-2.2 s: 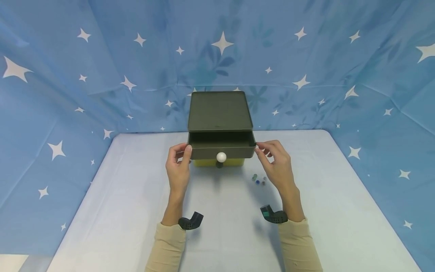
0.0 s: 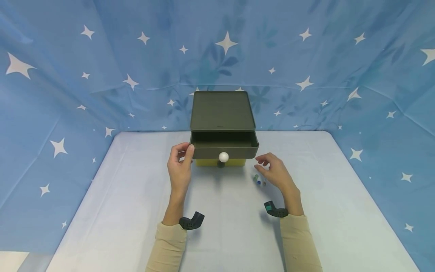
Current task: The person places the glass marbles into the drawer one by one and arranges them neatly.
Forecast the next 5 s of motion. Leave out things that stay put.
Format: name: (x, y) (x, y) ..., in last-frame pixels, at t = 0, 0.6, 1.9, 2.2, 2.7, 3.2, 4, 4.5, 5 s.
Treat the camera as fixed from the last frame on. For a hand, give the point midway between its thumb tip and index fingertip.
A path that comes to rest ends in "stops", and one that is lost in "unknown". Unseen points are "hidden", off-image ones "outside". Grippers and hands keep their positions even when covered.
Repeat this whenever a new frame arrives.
green glass marble: (257, 176) (257, 176) (257, 176) (257, 176) (257, 175) (259, 171) (262, 161) (264, 154) (265, 148)
right hand: (259, 164) (259, 169) (261, 174) (261, 175) (261, 173) (263, 169) (265, 160) (268, 154) (269, 149)

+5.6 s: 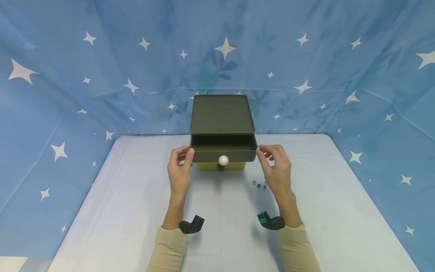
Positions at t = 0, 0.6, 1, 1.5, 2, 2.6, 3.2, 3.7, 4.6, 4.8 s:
right hand: (263, 150) (261, 148) (261, 148) (264, 149) (269, 149) (267, 153) (263, 158) (260, 163) (257, 174) (257, 176)

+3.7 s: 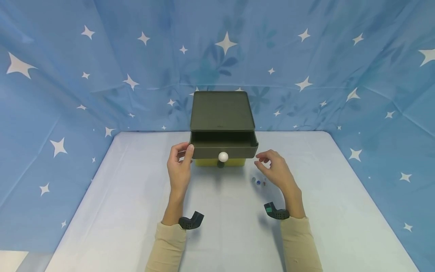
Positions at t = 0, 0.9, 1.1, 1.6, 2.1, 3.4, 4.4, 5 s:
clear amber-tinted glass marble: (254, 179) (254, 179) (254, 179) (254, 179) (254, 179) (254, 178) (255, 172) (257, 168)
right hand: (260, 160) (257, 171) (257, 173) (257, 177) (257, 180) (259, 178) (259, 172) (261, 168)

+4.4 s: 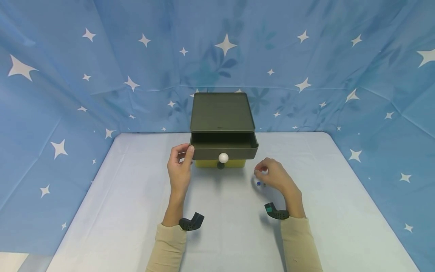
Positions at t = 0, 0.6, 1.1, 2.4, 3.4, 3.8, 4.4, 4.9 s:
clear amber-tinted glass marble: (256, 172) (257, 168) (259, 167) (260, 157) (255, 146) (255, 146) hidden hidden
right hand: (259, 173) (261, 169) (262, 167) (265, 158) (260, 146) (259, 147) (260, 147) (264, 147)

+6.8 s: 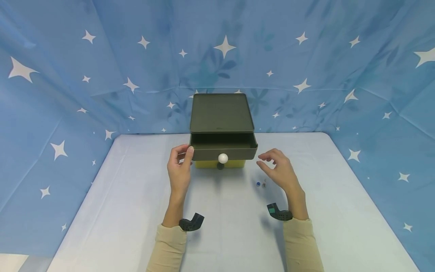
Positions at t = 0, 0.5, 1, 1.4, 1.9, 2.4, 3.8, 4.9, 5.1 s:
blue glass marble: (258, 184) (258, 184) (258, 184) (258, 184) (258, 184) (258, 184) (258, 182) (260, 176) (260, 175)
right hand: (262, 161) (261, 166) (260, 170) (260, 173) (261, 180) (262, 185) (263, 183) (264, 177) (264, 176)

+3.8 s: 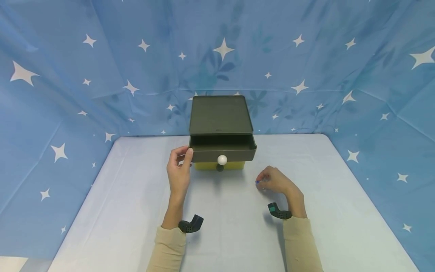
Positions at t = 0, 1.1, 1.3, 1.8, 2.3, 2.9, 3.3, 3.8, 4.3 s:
blue glass marble: (258, 183) (260, 177) (259, 176) (260, 173) (260, 170) (262, 163) (262, 157) (260, 151) (255, 148)
right hand: (262, 184) (264, 178) (264, 177) (264, 175) (264, 172) (266, 165) (267, 160) (264, 152) (260, 148)

